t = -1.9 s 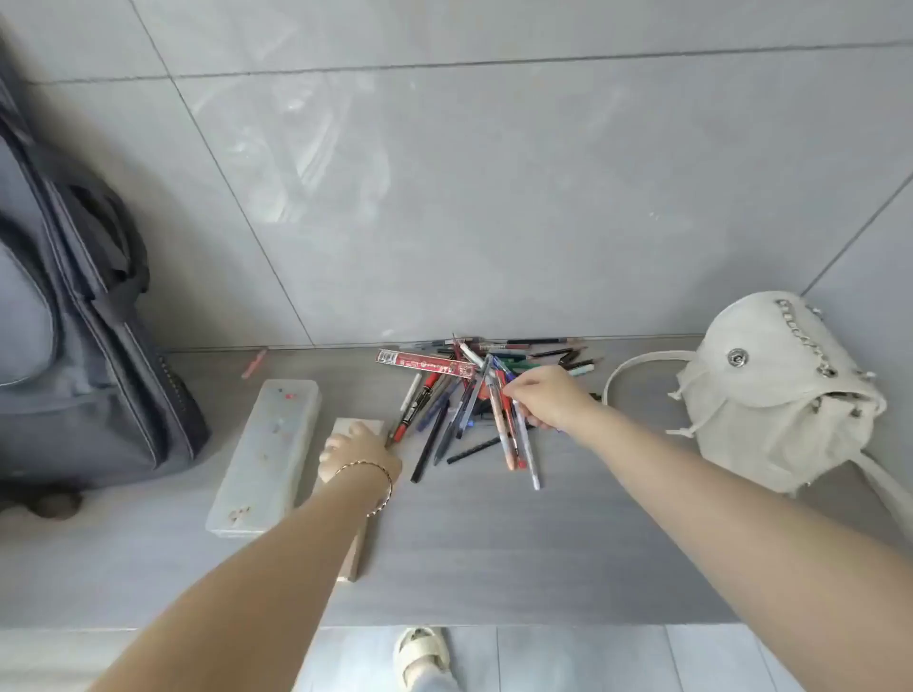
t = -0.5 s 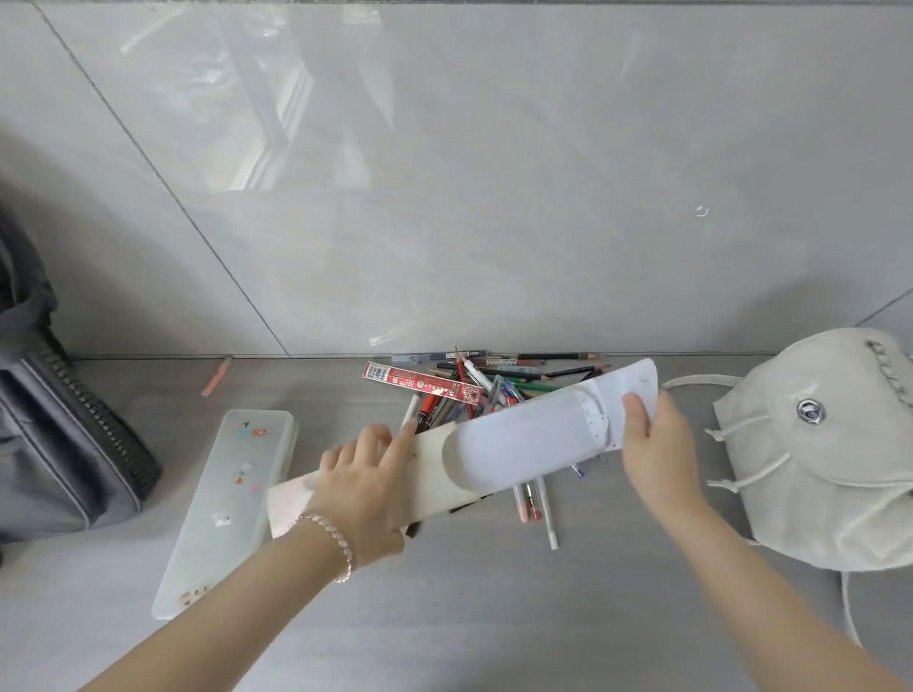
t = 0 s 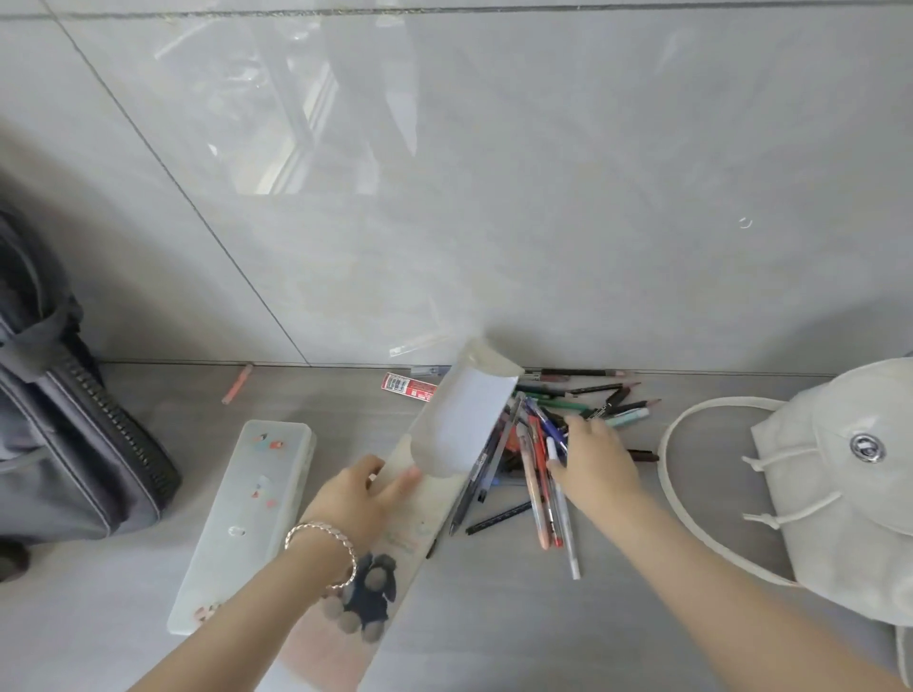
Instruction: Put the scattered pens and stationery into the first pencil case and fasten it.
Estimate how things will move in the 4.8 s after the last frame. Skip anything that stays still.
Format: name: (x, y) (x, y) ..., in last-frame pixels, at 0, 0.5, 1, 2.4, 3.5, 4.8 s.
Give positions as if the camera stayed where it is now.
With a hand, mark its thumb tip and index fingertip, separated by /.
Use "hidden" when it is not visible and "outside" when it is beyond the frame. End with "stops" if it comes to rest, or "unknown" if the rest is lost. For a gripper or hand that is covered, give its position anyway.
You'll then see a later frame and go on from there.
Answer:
printed pencil case with snap flap: (399, 521) (406, 533) (439, 568) (434, 580) (364, 524) (373, 527)
blue pen and white pen pair: (559, 478) (565, 440) (533, 469) (515, 524) (412, 433) (431, 444)
red pen and peach pen pair: (538, 482) (538, 482) (538, 482) (545, 443) (397, 429) (407, 441)
gray and translucent blue pens: (482, 471) (482, 471) (482, 471) (482, 471) (456, 448) (413, 449)
left hand: (419, 460)/(396, 490) (414, 486)/(391, 520) (457, 507)/(436, 512) (448, 532)/(433, 538) (361, 469)/(350, 504) (375, 478)/(371, 468)
right hand: (552, 451)/(566, 419) (560, 399)/(552, 393) (499, 435)/(534, 400) (513, 446)/(517, 444) (480, 430)/(517, 384) (516, 389)/(509, 379)

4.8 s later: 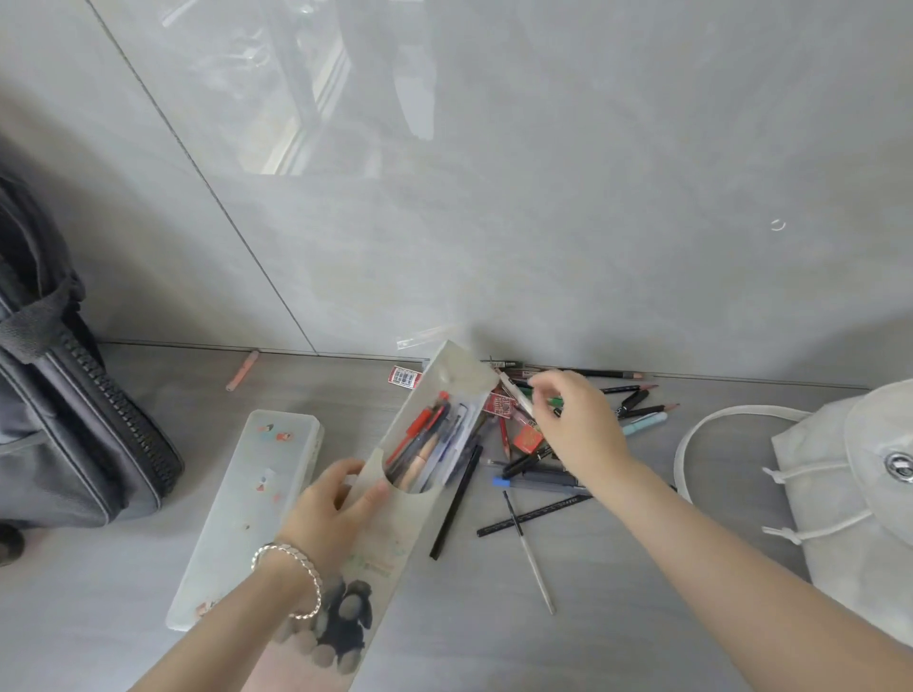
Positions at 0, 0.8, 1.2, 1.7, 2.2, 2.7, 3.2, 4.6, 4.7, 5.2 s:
printed pencil case with snap flap: (382, 528) (348, 498) (368, 519) (444, 566) (453, 591) (445, 590) (424, 561) (404, 570) (405, 570) (412, 575)
blue pen and white pen pair: (447, 445) (390, 426) (416, 444) (508, 509) (525, 523) hidden hidden hidden hidden hidden
red pen and peach pen pair: (419, 439) (370, 419) (395, 435) hidden hidden hidden (437, 451) (417, 454) (417, 453) (428, 457)
gray and translucent blue pens: (425, 448) (372, 425) (397, 443) hidden hidden hidden (433, 487) (411, 495) (412, 494) (420, 500)
long red refill pack: (492, 404) (446, 380) (488, 293) (497, 512) (535, 541) (543, 571) (514, 486) (487, 498) (486, 497) (496, 505)
white pen with pink tip: (519, 398) (494, 388) (623, 326) (531, 453) (550, 440) (478, 500) (452, 479) (432, 484) (432, 483) (441, 489)
bunch of blue-capped and black pens: (546, 481) (546, 481) (546, 481) (546, 481) (546, 481) (546, 481) (546, 481) (580, 527) (578, 530) (556, 521)
left hand: (386, 478)/(381, 466) (342, 456)/(346, 447) (368, 472)/(370, 462) (449, 523)/(449, 491) (467, 548)/(462, 512) (451, 545)/(458, 514) (426, 521)/(422, 499) (404, 530)/(403, 504) (407, 526)/(403, 504) (407, 527)/(408, 509)
right hand: (535, 391)/(527, 379) (473, 411)/(491, 401) (572, 312)/(580, 329) (501, 452)/(497, 448) (564, 389)/(614, 343) (489, 477)/(499, 428) (634, 484)/(613, 465) (584, 497)/(575, 476) (575, 495)/(572, 484) (546, 512)/(551, 489)

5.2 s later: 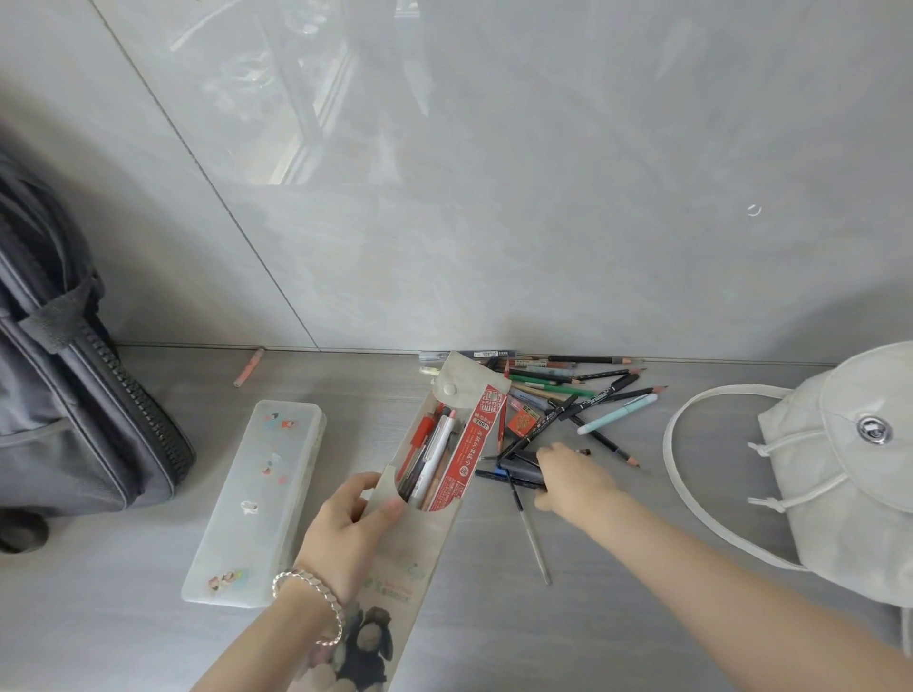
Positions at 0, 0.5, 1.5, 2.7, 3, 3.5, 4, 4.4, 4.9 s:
printed pencil case with snap flap: (407, 539) (427, 539) (438, 542) (387, 539) (422, 548) (446, 562) (455, 574) (445, 573) (429, 604)
red pen and peach pen pair: (422, 435) (448, 434) hidden hidden hidden hidden hidden hidden hidden
long red refill pack: (469, 448) (495, 449) (493, 478) (451, 438) (483, 459) (517, 464) (521, 485) (524, 508) (507, 568)
white pen with pink tip: (432, 459) (459, 459) hidden hidden hidden hidden hidden hidden hidden
bunch of blue-capped and black pens: (531, 472) (642, 405) (472, 448) (403, 449) (442, 457) (462, 461) (468, 474) (476, 481) (474, 523)
black gel pens: (536, 429) (536, 429) hidden (527, 423) (543, 386) (484, 468) (489, 481) (494, 491) (485, 543)
thin pen refill: (529, 531) (529, 531) (529, 531) (588, 409) (615, 354) (586, 446) (516, 474) hidden hidden
left hand: (401, 494)/(403, 481) (425, 494)/(427, 476) (441, 498)/(446, 480) (390, 491)/(393, 478) (427, 488)/(420, 480) (439, 491)/(439, 491) (446, 498)/(449, 508) (443, 504)/(443, 512) (439, 531)/(430, 547)
right hand: (539, 491)/(544, 470) (617, 363)/(620, 378) (495, 418)/(483, 393) (527, 456)/(528, 436) (554, 356)/(590, 312) (568, 393)/(553, 375) (487, 448)/(498, 407) (558, 430)/(528, 365) (521, 501)/(536, 470)

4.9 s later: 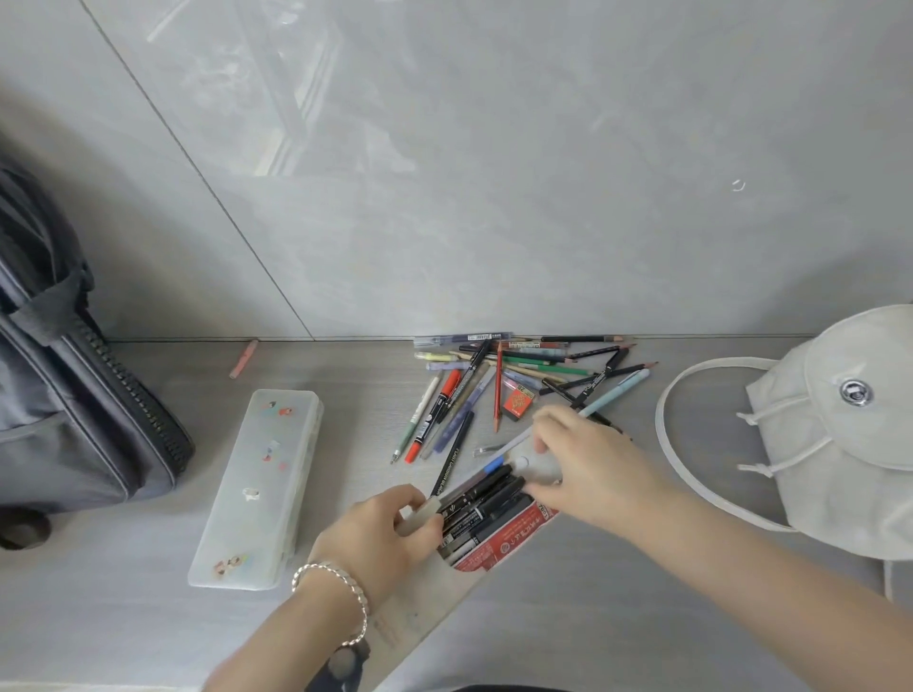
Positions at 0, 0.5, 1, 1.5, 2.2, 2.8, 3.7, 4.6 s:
printed pencil case with snap flap: (432, 575) (436, 587) (443, 580) (435, 569) (443, 565) (449, 564) (457, 557) (477, 531)
long red refill pack: (506, 538) (507, 563) (527, 527) (522, 516) (519, 492) (521, 466) (521, 505) (557, 436)
bunch of blue-capped and black pens: (474, 492) (480, 507) (476, 502) (467, 485) (475, 477) (473, 471) (482, 459) (498, 427)
black gel pens: (485, 514) (491, 528) (488, 521) (483, 499) (488, 492) (490, 474) (496, 469) (511, 440)
left hand: (439, 506)/(432, 521) (442, 520)/(434, 530) (434, 522)/(438, 533) (432, 502)/(435, 515) (443, 496)/(444, 513) (489, 519)/(451, 507) (469, 486)/(445, 504) (488, 453)/(478, 476)
right hand: (518, 474)/(532, 444) (536, 503)/(517, 445) (607, 439)/(571, 428) (546, 523)/(535, 501) (520, 459)/(544, 478) (513, 423)/(547, 454) (540, 425)/(524, 411) (516, 395)/(504, 392)

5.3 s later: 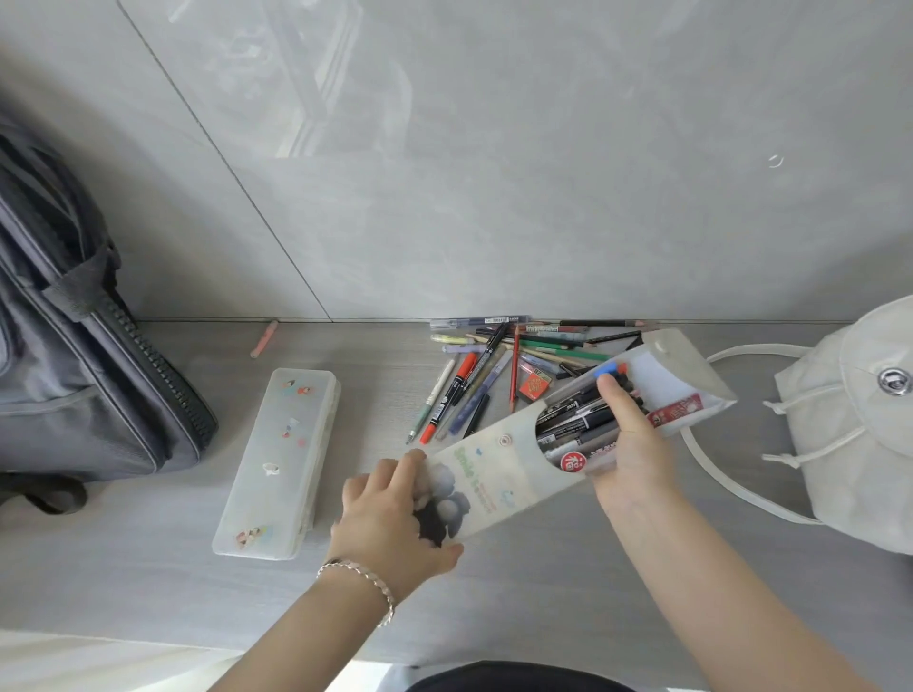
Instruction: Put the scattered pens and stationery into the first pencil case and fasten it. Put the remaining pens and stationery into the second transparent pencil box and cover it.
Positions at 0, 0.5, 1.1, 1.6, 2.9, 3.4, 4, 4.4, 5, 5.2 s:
printed pencil case with snap flap: (514, 464) (503, 436) (455, 469) (470, 502) (469, 503) (365, 453) (355, 454) stops
transparent pencil box with stickers: (278, 464) (278, 464) (278, 464) (278, 464) (278, 464) (278, 464) (278, 451) (431, 472) (486, 486) (465, 475)
long red refill pack: (635, 431) (604, 406) hidden hidden hidden hidden hidden hidden hidden hidden
bunch of blue-capped and black pens: (578, 404) (551, 386) hidden hidden hidden hidden hidden hidden hidden hidden
black gel pens: (581, 422) (559, 400) hidden hidden hidden hidden hidden hidden hidden hidden
left hand: (466, 534)/(428, 443) (469, 515)/(427, 423) (421, 516)/(424, 425) (424, 534)/(447, 445) (429, 506)/(476, 455) (392, 478)/(328, 433) (321, 448)/(270, 398) (460, 420)/(432, 423) (488, 436)/(480, 430) (405, 414)/(450, 421)
right hand: (587, 378)/(593, 376) (606, 384)/(655, 336) (567, 472)/(545, 434) (530, 505)/(538, 504) (501, 501)/(499, 468) (501, 467)/(485, 456) (504, 487)/(491, 484) (409, 451)/(410, 406) (516, 440)/(506, 434) (570, 423)/(545, 447)

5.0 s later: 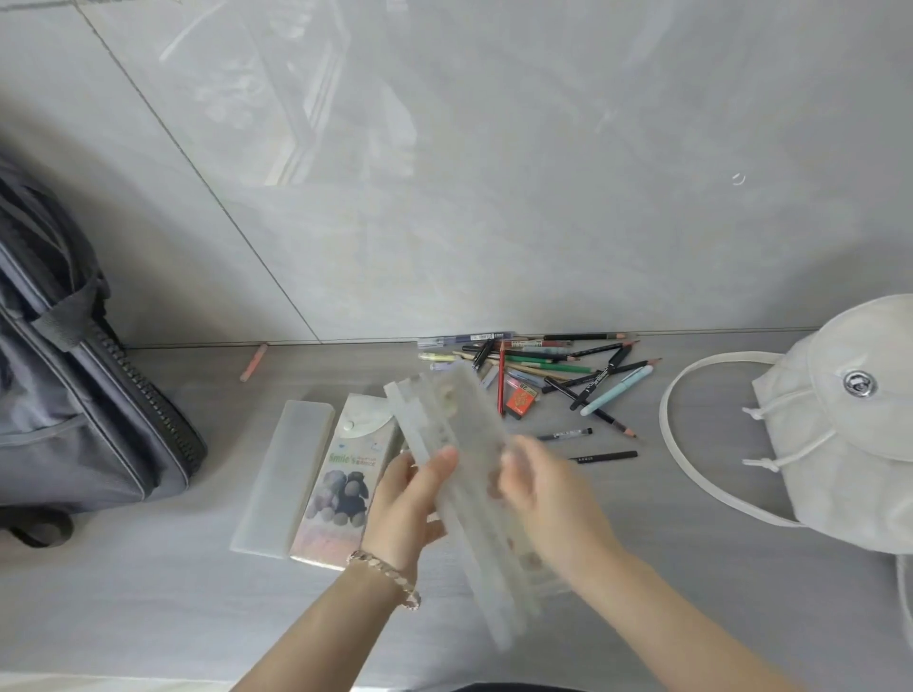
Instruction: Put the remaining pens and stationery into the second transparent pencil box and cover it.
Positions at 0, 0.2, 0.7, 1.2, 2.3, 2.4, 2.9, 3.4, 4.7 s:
transparent pencil box with stickers: (471, 499) (450, 489) (416, 491) (409, 462) (465, 466) (462, 470) (483, 470) (481, 485) (478, 478)
black pen and clear pen pair: (564, 435) (564, 435) (564, 435) (533, 434) (479, 439) (481, 441) (487, 412) (491, 499) (482, 495)
light blue pen: (616, 390) (616, 390) (616, 390) (616, 390) (616, 390) (616, 390) (616, 390) (616, 390) (466, 485)
left hand: (472, 450)/(465, 445) (391, 431)/(436, 437) (332, 426)/(340, 443) (325, 403)/(333, 417) (403, 406)/(404, 423) (400, 408)/(404, 424) (412, 406)/(420, 414) (427, 409)/(442, 433) (409, 410)/(424, 422)
right hand: (501, 453)/(492, 448) (553, 435)/(531, 459) (521, 450)/(491, 466) (527, 443)/(520, 429) (462, 445)/(470, 395) (473, 424)/(469, 385) (481, 459)/(458, 416) (478, 447)/(471, 421) (462, 424)/(461, 410)

